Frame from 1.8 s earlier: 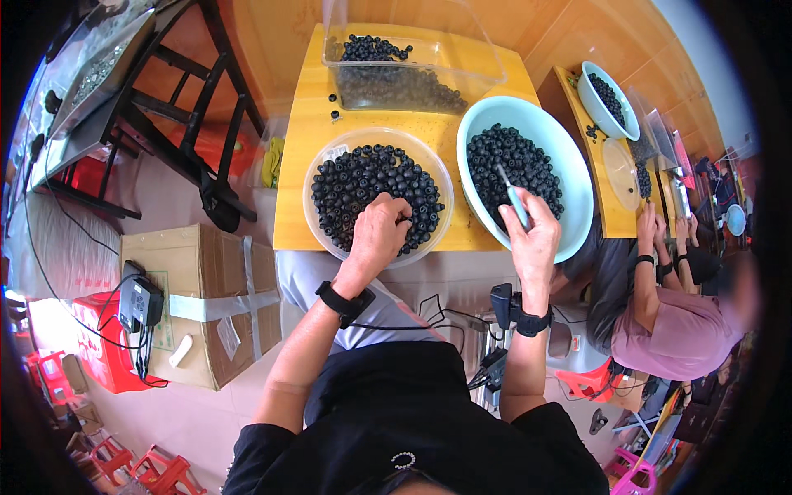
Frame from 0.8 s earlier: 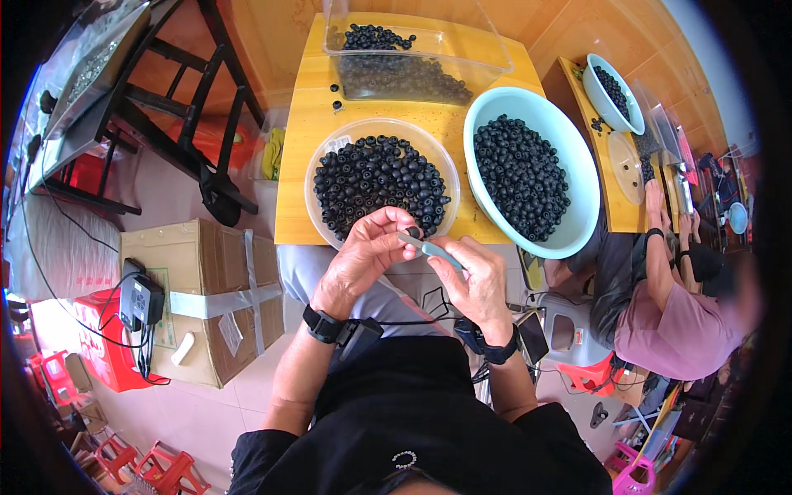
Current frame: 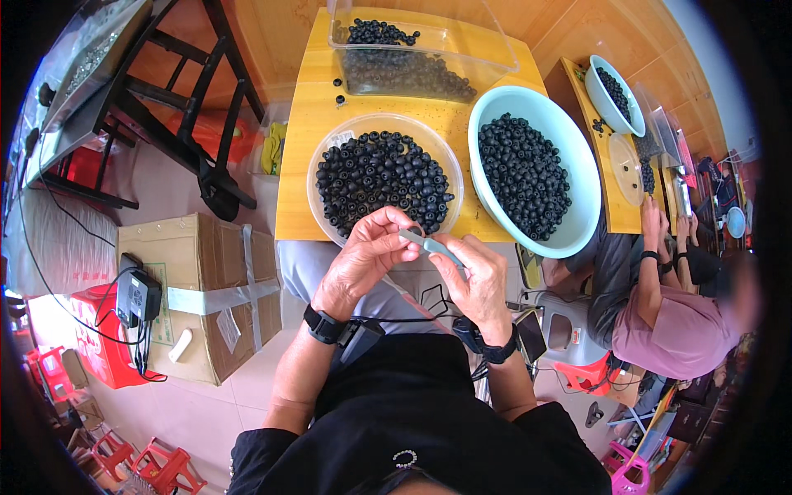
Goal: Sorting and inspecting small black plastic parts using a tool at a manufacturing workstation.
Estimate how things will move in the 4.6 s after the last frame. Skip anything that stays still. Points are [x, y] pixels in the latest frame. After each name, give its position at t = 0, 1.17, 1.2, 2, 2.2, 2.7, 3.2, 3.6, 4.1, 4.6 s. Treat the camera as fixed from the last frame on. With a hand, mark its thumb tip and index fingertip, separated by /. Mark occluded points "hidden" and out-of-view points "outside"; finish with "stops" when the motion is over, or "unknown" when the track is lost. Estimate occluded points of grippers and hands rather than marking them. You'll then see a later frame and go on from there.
small knife with light blue handle: [433, 246] [442, 267] [442, 266] [544, 202] [539, 204] [518, 218] [448, 240] [437, 245] [419, 248] [418, 248]
small black plastic part: hidden hidden hidden hidden [363, 196] [388, 208] [382, 216] [388, 226] [396, 232] [398, 236]
left hand: [401, 234]/[405, 224] [423, 266]/[423, 251] [424, 265]/[424, 251] [353, 199]/[356, 185] [354, 203]/[360, 191] [379, 205]/[382, 197] [369, 209]/[385, 198] [380, 228]/[388, 215] [384, 234]/[390, 224] [388, 241]/[390, 228]
right hand: [432, 257]/[438, 242] [432, 277]/[434, 260] [433, 276]/[433, 260] [528, 206]/[532, 196] [524, 209]/[529, 200] [502, 224]/[505, 212] [437, 249]/[441, 237] [428, 256]/[434, 241] [415, 260]/[425, 241] [415, 260]/[424, 243]

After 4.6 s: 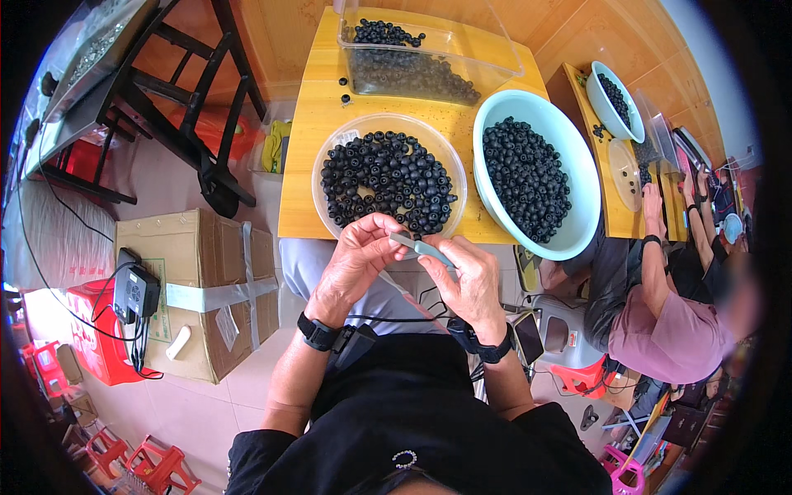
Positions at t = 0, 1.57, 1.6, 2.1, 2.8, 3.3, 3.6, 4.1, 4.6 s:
small knife with light blue handle: [423, 247] [471, 250] [470, 251] [479, 250] [534, 203] [533, 205] [516, 230] [450, 259] [427, 261]
small black plastic part: [403, 235] [410, 251] [411, 251] [466, 242] hidden hidden hidden hidden hidden
small black plastic part: hidden hidden hidden hidden hidden [401, 224] [413, 232] [409, 242] [407, 246]
left hand: [394, 240]/[396, 228] [402, 252]/[399, 238] [403, 252]/[400, 238] [419, 258]/[418, 241] [408, 226]/[406, 216] [398, 230]/[405, 220] [405, 235]/[407, 224] [394, 241]/[405, 227] [393, 247]/[404, 234]
right hand: [420, 260]/[429, 243] [459, 254]/[465, 247] [460, 255]/[466, 247] [464, 252]/[468, 237] [530, 213]/[535, 205] [528, 213]/[534, 206] [508, 231]/[512, 224] [438, 265]/[445, 255] [424, 272]/[433, 256]

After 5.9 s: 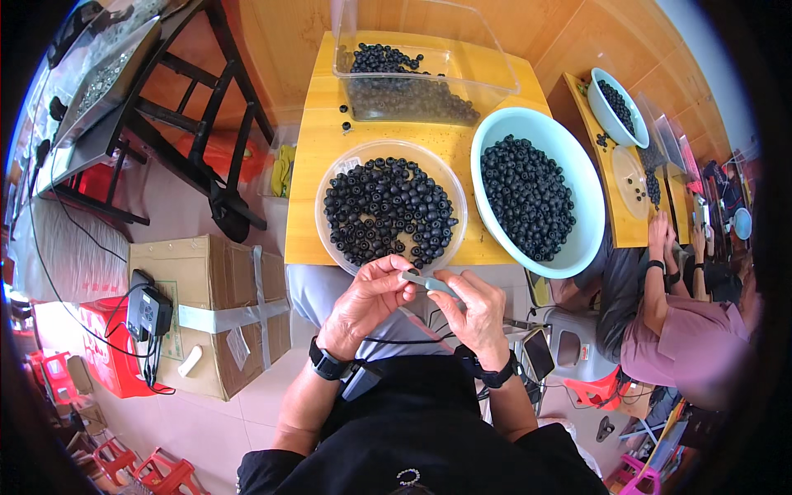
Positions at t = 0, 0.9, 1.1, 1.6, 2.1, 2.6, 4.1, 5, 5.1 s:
small knife with light blue handle: [431, 283] [434, 300] [476, 277] [534, 233] [524, 227] [499, 267] [432, 287] [446, 283] [444, 284]
small black plastic part: [412, 272] [450, 273] [458, 273] hidden hidden hidden hidden hidden hidden
small black plastic part: hidden hidden hidden hidden [400, 238] [414, 257] [418, 276] [411, 284] [410, 285]
left hand: [399, 274]/[406, 266] [419, 300]/[421, 280] [416, 284]/[418, 270] [425, 230]/[434, 213] [398, 245]/[407, 233] [409, 260]/[412, 242] [406, 281]/[409, 269] [398, 285]/[404, 277] [399, 285]/[402, 276]
right hand: [429, 293]/[439, 279] [421, 310]/[424, 290] [455, 285]/[461, 268] [530, 239]/[533, 230] [521, 233]/[524, 229] [484, 266]/[488, 257] [434, 300]/[441, 282] [443, 296]/[450, 280] [442, 296]/[448, 280]

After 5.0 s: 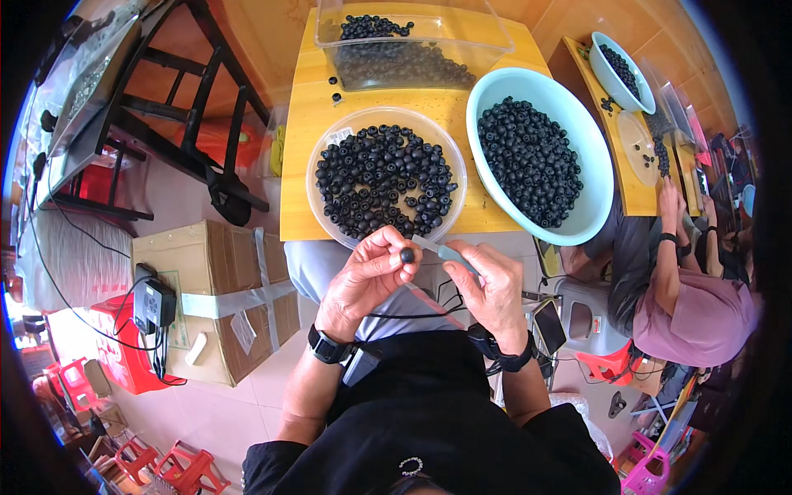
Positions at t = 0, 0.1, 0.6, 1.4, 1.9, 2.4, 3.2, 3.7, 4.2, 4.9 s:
small knife with light blue handle: [445, 252] [444, 253] [431, 264] [441, 259] [428, 266] [467, 246] [417, 277] [423, 279] [543, 186] [542, 201]
small black plastic part: [407, 255] [407, 256] [409, 257] [412, 259] [411, 266] [410, 273] hidden hidden hidden hidden
right hand: [444, 266]/[450, 249] [442, 267]/[449, 249] [433, 275]/[441, 259] [442, 270]/[449, 254] [430, 278]/[438, 265] [464, 250]/[468, 243] [417, 287]/[418, 269] [416, 288]/[420, 273] [529, 190]/[537, 174] [524, 201]/[527, 193]

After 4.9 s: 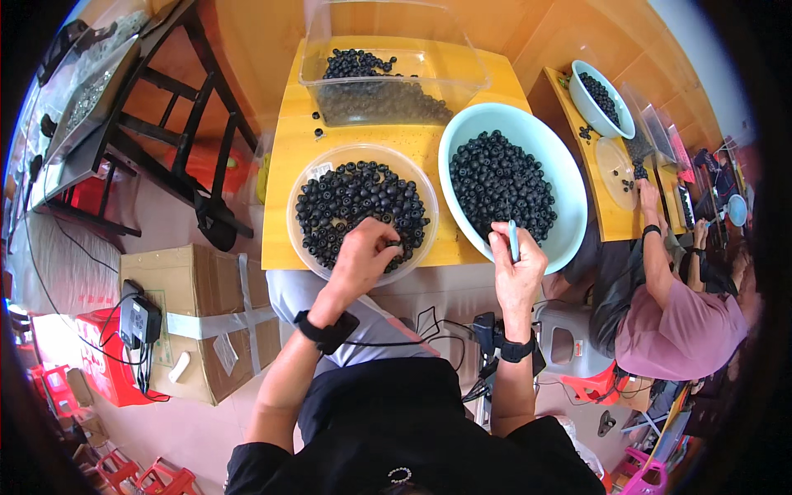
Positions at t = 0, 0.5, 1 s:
small knife with light blue handle: [512, 234] [423, 278] [407, 287]
small black plastic part: [395, 245] [389, 273] [391, 275]
left hand: [396, 250]/[394, 236] [375, 271]/[387, 259] [377, 278]/[387, 264]
right hand: [495, 234]/[498, 226] [424, 287]/[424, 268] [415, 299]/[415, 279]

